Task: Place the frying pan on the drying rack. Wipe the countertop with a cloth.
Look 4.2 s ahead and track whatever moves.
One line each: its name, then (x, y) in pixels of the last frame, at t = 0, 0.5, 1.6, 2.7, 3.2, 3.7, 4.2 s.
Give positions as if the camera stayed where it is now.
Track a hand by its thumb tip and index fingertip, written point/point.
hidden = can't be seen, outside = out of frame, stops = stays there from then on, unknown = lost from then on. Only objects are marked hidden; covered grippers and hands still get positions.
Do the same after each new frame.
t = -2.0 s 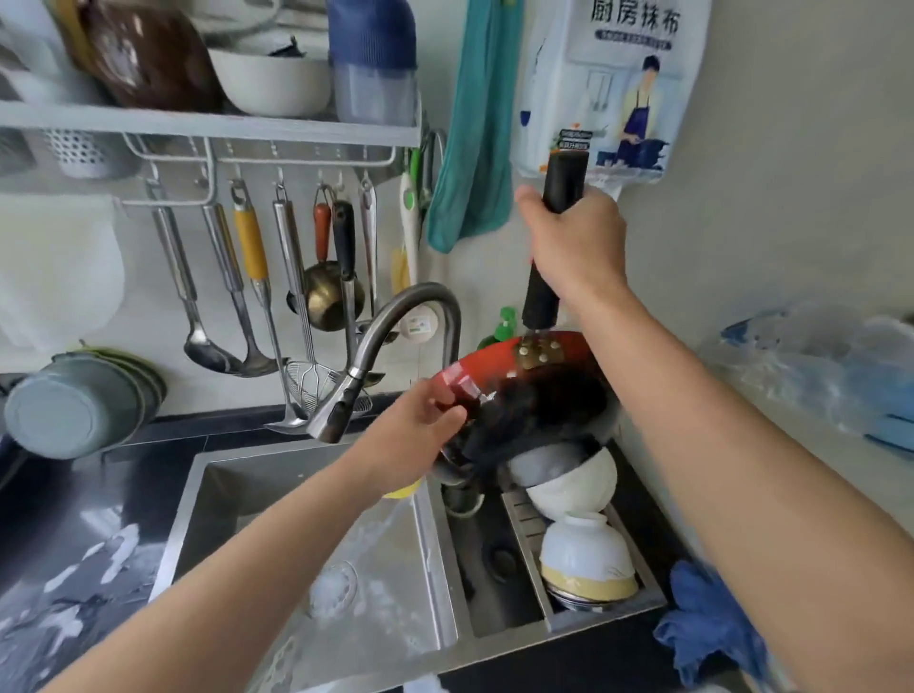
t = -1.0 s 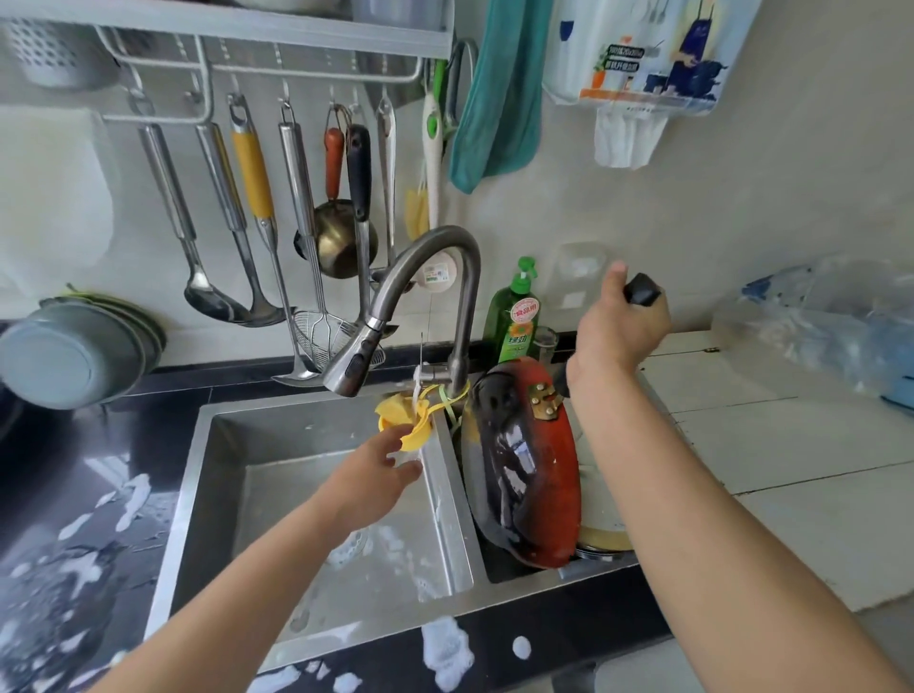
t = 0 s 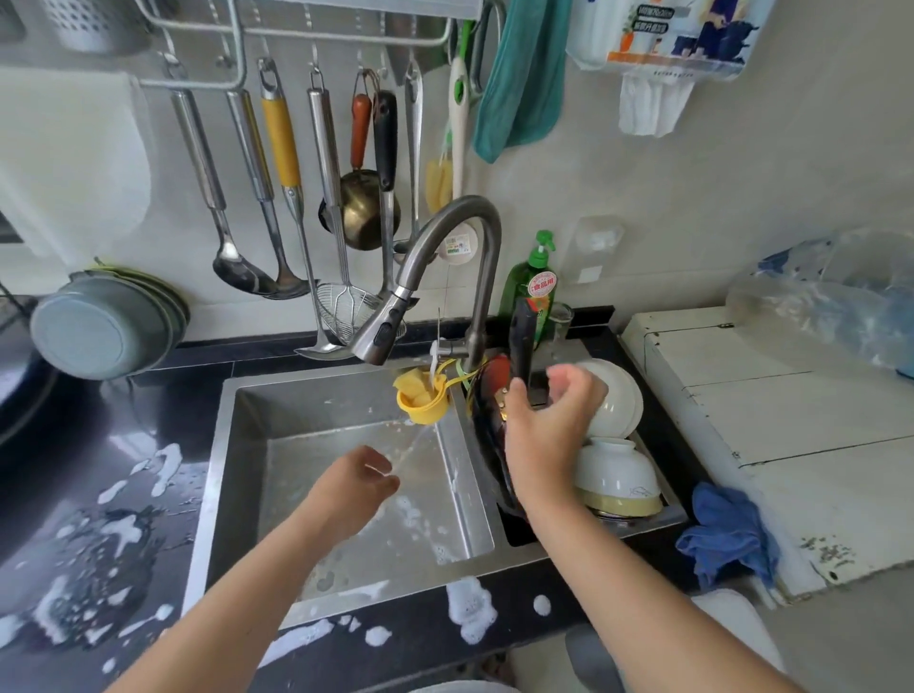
blue cloth: (728, 534) (728, 534) (758, 551) (704, 584) (674, 572) (377, 661) outside
left hand: (391, 479)/(387, 471) (283, 599)/(313, 521) (605, 630)/(605, 611) (633, 654)/(617, 586) (664, 621)/(642, 568) outside/(315, 645) outside
right hand: (508, 386)/(533, 374) (398, 558)/(365, 506) (720, 523)/(713, 526) (715, 574)/(713, 575) (673, 586)/(668, 551) (415, 680)/(406, 614) outside

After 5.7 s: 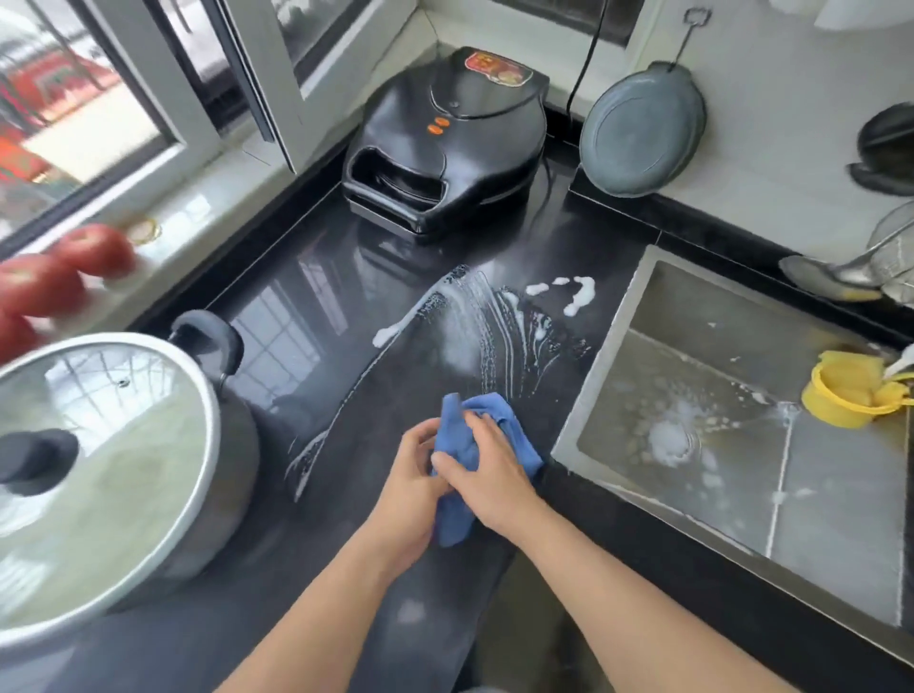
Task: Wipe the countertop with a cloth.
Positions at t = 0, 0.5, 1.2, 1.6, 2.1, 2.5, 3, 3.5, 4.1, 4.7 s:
blue cloth: (478, 457) (349, 512) (345, 425) (454, 306) (594, 306) (639, 235) (599, 261) (539, 272) (503, 391) (508, 457)
left hand: (465, 483)/(458, 431) (411, 536)/(391, 492) (389, 437)/(360, 398) (487, 315)/(481, 281) (575, 287)/(599, 266) (467, 304)/(466, 271) (467, 296)/(467, 268) (437, 305)/(441, 270) (362, 416)/(382, 382) (401, 585)/(405, 512)
right hand: (437, 455)/(461, 411) (459, 448)/(435, 425) (548, 409)/(526, 407) (598, 323)/(580, 315) (605, 289)/(601, 265) (607, 232)/(613, 212) (584, 277)/(577, 252) (531, 293)/(515, 269) (489, 413)/(469, 381) (477, 483)/(471, 439)

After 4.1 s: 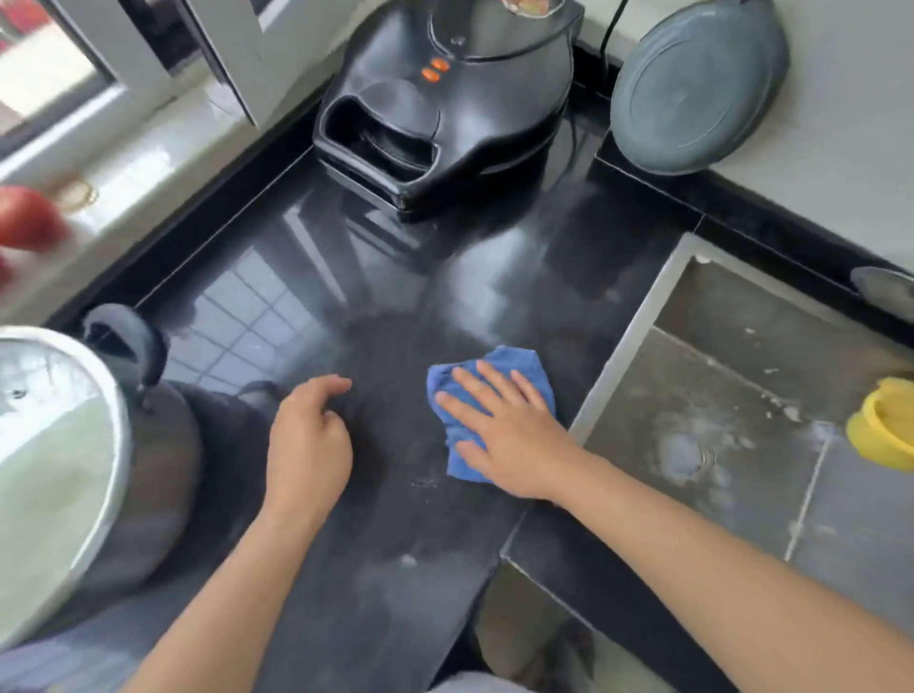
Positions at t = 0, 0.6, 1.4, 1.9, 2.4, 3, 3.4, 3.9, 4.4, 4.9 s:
blue cloth: (490, 407) (486, 485) outside outside (740, 652) (591, 302) (452, 275) (617, 538) (787, 320) (744, 273)
left hand: (318, 431)/(346, 389) (348, 624)/(363, 538) (593, 660)/(592, 615) (590, 677)/(604, 599) (354, 614)/(368, 536) (272, 519)/(310, 442) (257, 514)/(304, 436) (448, 470)/(451, 431) (595, 346)/(621, 305) (593, 311)/(610, 302)
right hand: (469, 434)/(453, 390) (447, 515)/(447, 460) outside outside (661, 609)/(713, 577) (560, 300)/(567, 270) (433, 281)/(414, 253) (602, 560)/(597, 519) (769, 325)/(790, 289) (751, 307)/(768, 278)

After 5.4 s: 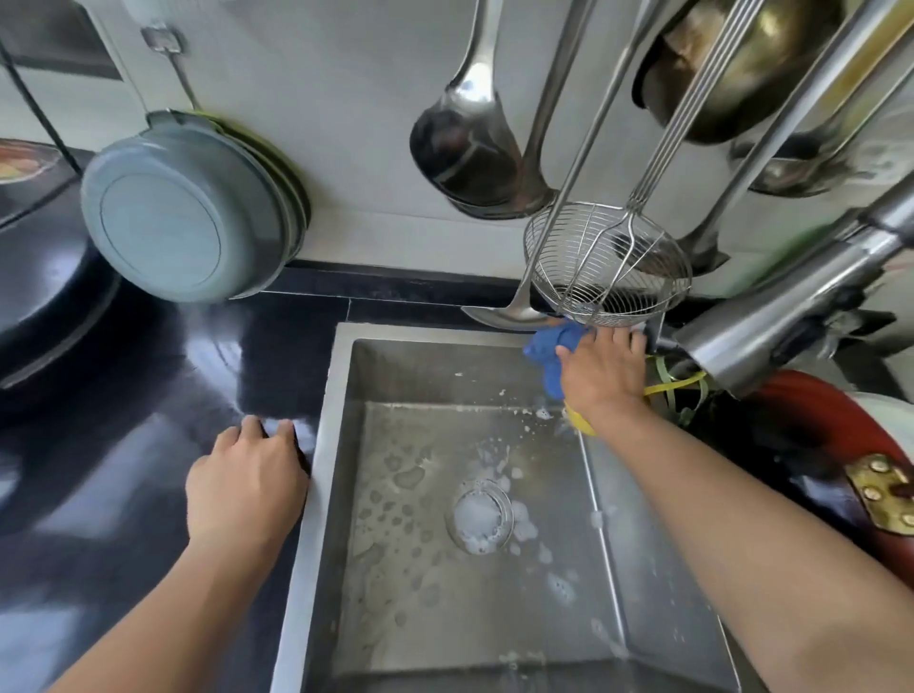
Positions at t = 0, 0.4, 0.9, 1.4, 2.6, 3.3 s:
blue cloth: (557, 354) (524, 331) (284, 365) outside (506, 531) (456, 548)
left hand: (256, 484)/(272, 479) (266, 463)/(271, 458) (147, 547)/(205, 498) (262, 603)/(306, 546) (498, 520)/(509, 517) (436, 514)/(443, 514)
right hand: (573, 350)/(588, 339) (546, 345)/(556, 343) (286, 356)/(289, 370) outside (542, 472)/(527, 489) (466, 494)/(457, 497)

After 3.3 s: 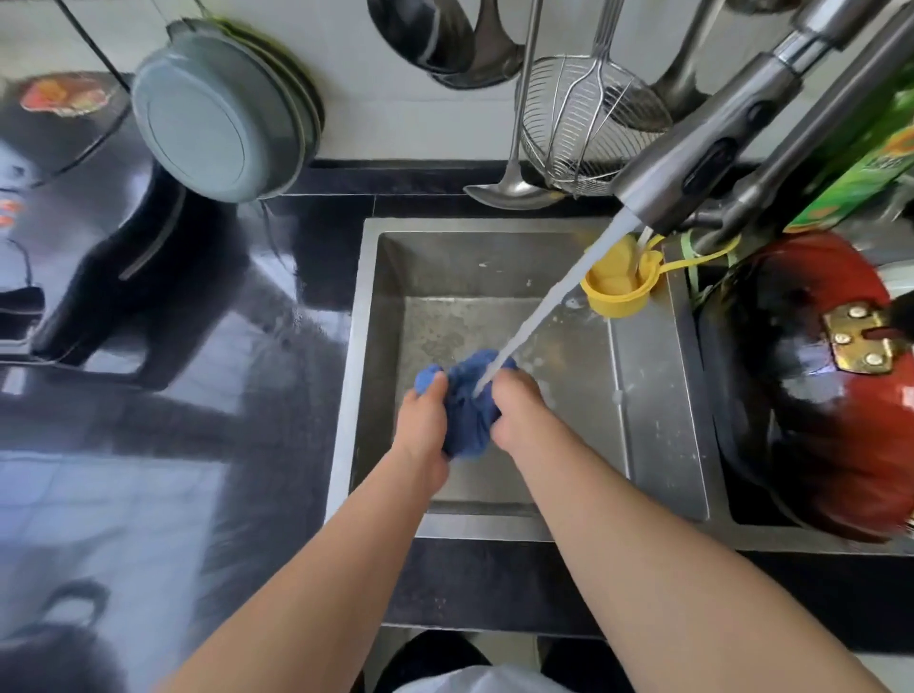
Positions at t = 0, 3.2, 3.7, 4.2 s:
blue cloth: (468, 404) (493, 409) (438, 395) (511, 404)
left hand: (448, 375)/(458, 379) (504, 387)/(503, 396) unknown
right hand: (479, 364)/(472, 367) (503, 360)/(508, 365) (439, 390)/(427, 382) (544, 360)/(538, 379)

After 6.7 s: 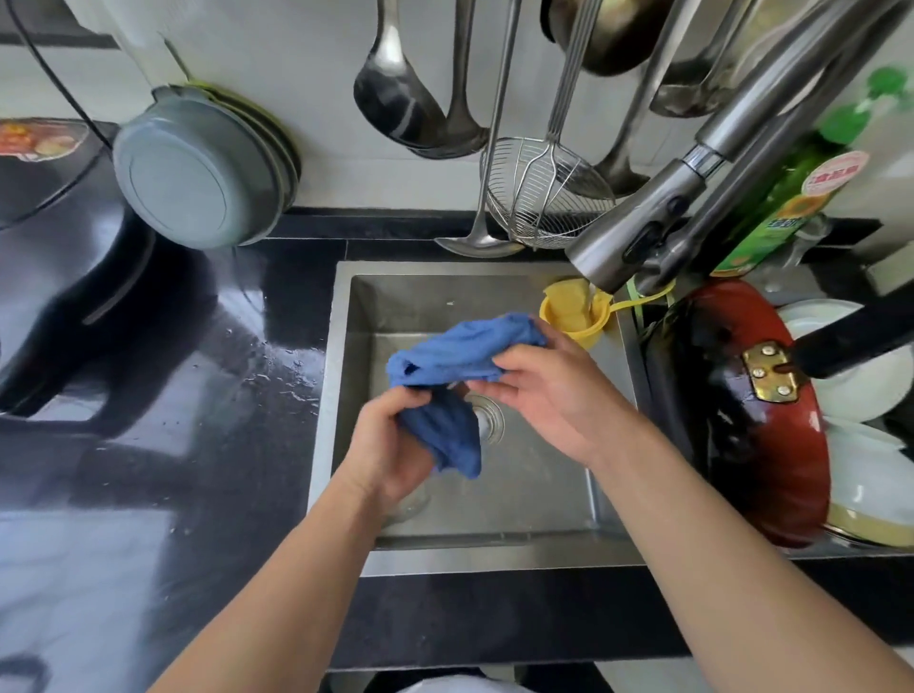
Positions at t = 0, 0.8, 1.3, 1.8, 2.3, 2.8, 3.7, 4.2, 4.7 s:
blue cloth: (457, 383) (481, 376) (455, 369) (468, 436) (493, 454) (552, 530) (413, 619) (229, 489) (262, 264)
left hand: (436, 390)/(467, 389) (520, 356)/(491, 362) (472, 387)/(471, 381) (459, 396)/(463, 404) (481, 388)/(486, 397) (505, 555)/(559, 497) outside/(430, 628) (188, 500)/(189, 499) (231, 281)/(222, 273)
right hand: (489, 360)/(477, 336) (472, 358)/(468, 374) (498, 373)/(477, 407) (477, 398)/(485, 422) (479, 463)/(493, 422) (606, 548)/(605, 497) (500, 686)/(500, 594) (265, 563)/(294, 499) (292, 279)/(302, 259)

